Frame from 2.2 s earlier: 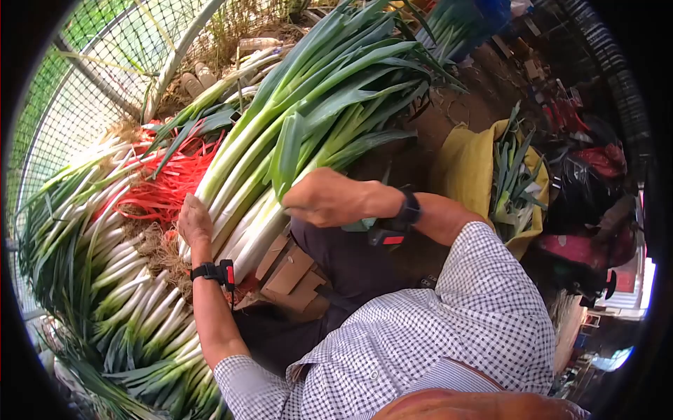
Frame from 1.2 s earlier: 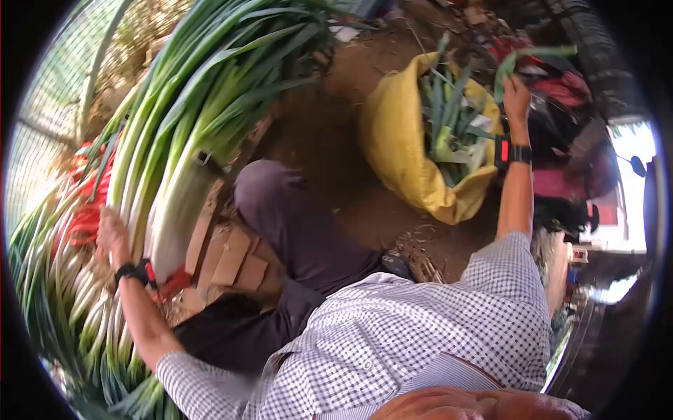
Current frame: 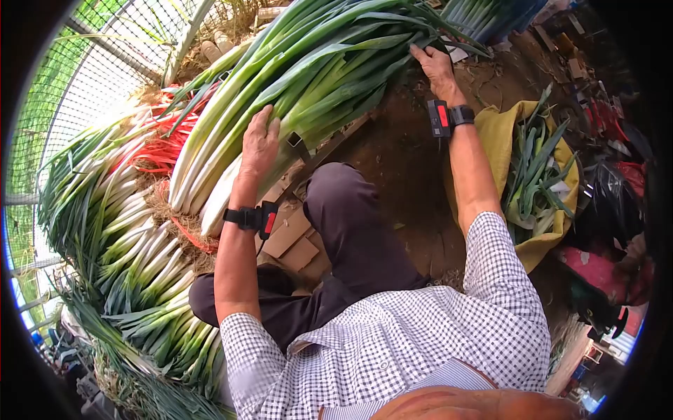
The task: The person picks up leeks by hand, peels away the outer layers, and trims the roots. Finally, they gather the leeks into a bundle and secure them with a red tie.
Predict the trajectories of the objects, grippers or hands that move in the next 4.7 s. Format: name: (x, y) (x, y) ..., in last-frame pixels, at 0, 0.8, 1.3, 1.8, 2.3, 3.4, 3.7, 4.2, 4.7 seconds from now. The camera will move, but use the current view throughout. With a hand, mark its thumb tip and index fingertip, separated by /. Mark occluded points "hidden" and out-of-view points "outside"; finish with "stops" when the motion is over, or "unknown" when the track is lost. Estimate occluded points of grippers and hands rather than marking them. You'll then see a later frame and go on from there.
left hand: (276, 120)/(269, 106) (298, 121)/(280, 103) (321, 120)/(303, 86) (319, 117)/(300, 89) (319, 117)/(297, 86) (345, 103)/(328, 73) (340, 99)/(323, 62) (287, 110)/(287, 96) (279, 114)/(287, 97)
right hand: (410, 47)/(413, 56) (377, 64)/(381, 63) (343, 30)/(342, 23) (330, 61)/(328, 56) (412, 78)/(406, 78) (395, 43)/(392, 34) (408, 46)/(410, 43) (326, 84)/(317, 74) (334, 111)/(319, 94)

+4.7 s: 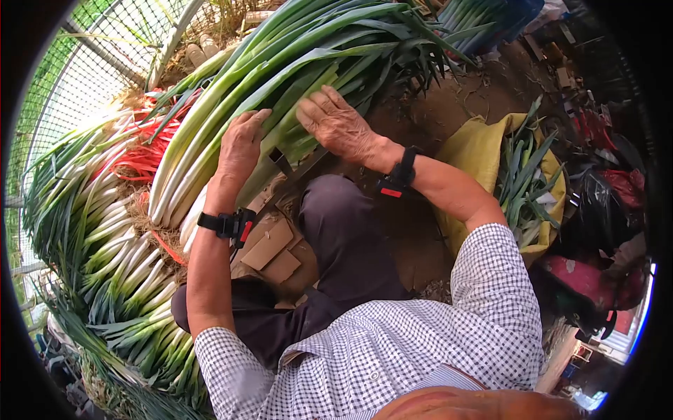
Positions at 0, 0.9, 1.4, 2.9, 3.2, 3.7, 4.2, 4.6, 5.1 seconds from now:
left hand: (261, 128)/(269, 110) (278, 132)/(276, 124) (291, 131)/(278, 121) (286, 132)/(273, 108) (231, 157)/(229, 154) (229, 161)/(228, 161) (134, 315)/(125, 304) (243, 351)/(247, 350) (198, 331)/(202, 328)
right hand: (318, 126)/(303, 108) (320, 153)/(317, 144) (384, 43)/(383, 49) (313, 108)/(296, 95) (308, 107)/(294, 96) (314, 113)/(298, 101) (214, 153)/(193, 140) (151, 284)/(140, 284) (180, 278)/(173, 276)

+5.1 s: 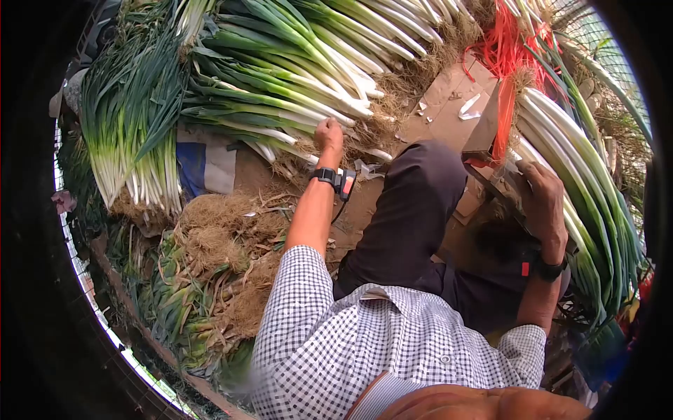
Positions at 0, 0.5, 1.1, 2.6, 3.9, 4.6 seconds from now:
trimmed leek: (289, 109) (302, 105) (307, 107) (401, 103) hidden (584, 203)
left hand: (334, 117)/(336, 120) (342, 112)/(343, 112) (324, 126)/(336, 130) (330, 114)/(333, 100) unknown
right hand: (519, 177)/(519, 165) (520, 186)/(523, 178) (514, 182)/(517, 170) (569, 12)/(567, 100) unknown

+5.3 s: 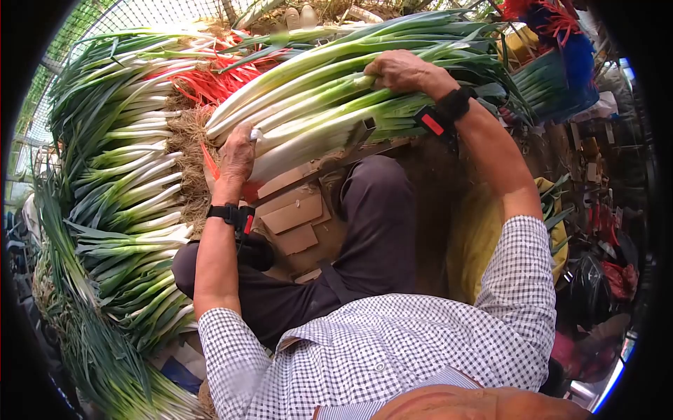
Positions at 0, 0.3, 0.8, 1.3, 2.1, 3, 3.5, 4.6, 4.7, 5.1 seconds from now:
narrow green leek leaf: hidden hidden hidden hidden hidden (188, 256) (134, 246) hidden hidden hidden
left hand: (256, 134)/(255, 129) (262, 132)/(255, 129) (257, 132)/(254, 131) (335, 154)/(326, 107) (299, 139)/(291, 107) (189, 256)/(198, 263) (137, 247)/(142, 241) (226, 299)/(234, 300) (221, 292)/(230, 292) (215, 320)/(218, 315)
right hand: (379, 84)/(376, 79) (383, 88)/(384, 79) (378, 82)/(379, 82) (345, 148)/(340, 138) (549, 235)/(551, 228) (225, 208)/(215, 205) (218, 172)/(204, 163) (544, 241)/(551, 243) (540, 240)/(547, 242) (524, 146)/(527, 140)

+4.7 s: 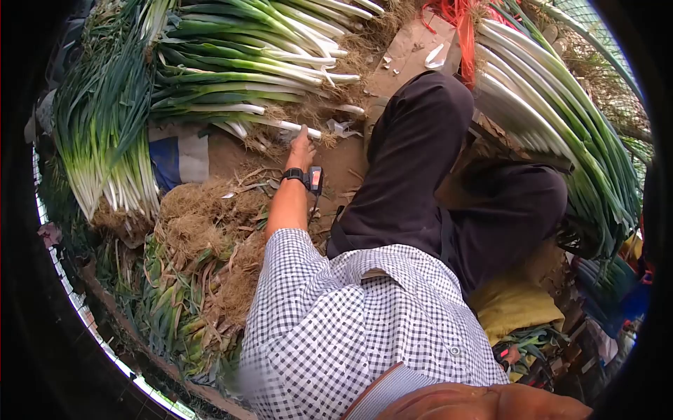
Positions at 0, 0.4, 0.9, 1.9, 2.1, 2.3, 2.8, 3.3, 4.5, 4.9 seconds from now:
pair of leeks with roots: (236, 115) (228, 125) (217, 133) (219, 124) (218, 129) (221, 137) (217, 159) (163, 64) (228, 40) (240, 46)
left hand: (305, 127)/(308, 135) (281, 144)/(288, 142) (273, 156)/(282, 154) (289, 137)/(299, 132) (265, 146)/(284, 137) (276, 147)/(284, 147) (182, 219)/(217, 204) unknown
right hand: (528, 353)/(526, 360) (597, 293)/(598, 293) (280, 116)/(287, 99) (222, 114)/(231, 113) (294, 142)/(302, 142) (296, 162)/(300, 162) (230, 178)/(198, 163) unknown

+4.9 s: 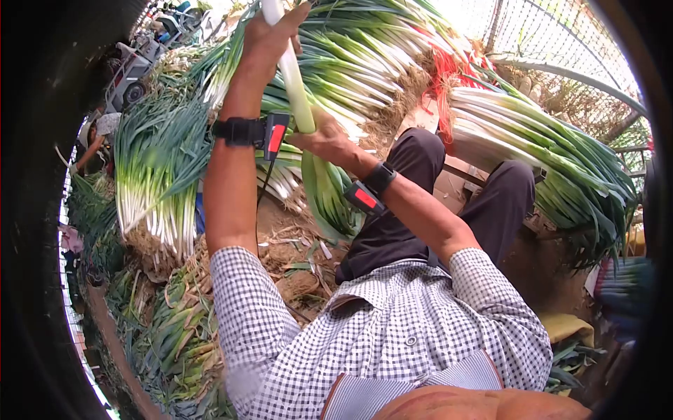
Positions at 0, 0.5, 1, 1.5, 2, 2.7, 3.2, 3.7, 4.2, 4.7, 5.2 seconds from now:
trimmed leek: hidden hidden (533, 146) (533, 146) (533, 146) (533, 146) (533, 146) (533, 146) (533, 146) (550, 147) (547, 148)
pair of leeks with roots: (301, 110) (424, 123) (509, 146) (554, 165) (536, 162) (555, 169) (549, 162) (568, 175) (554, 169) stops

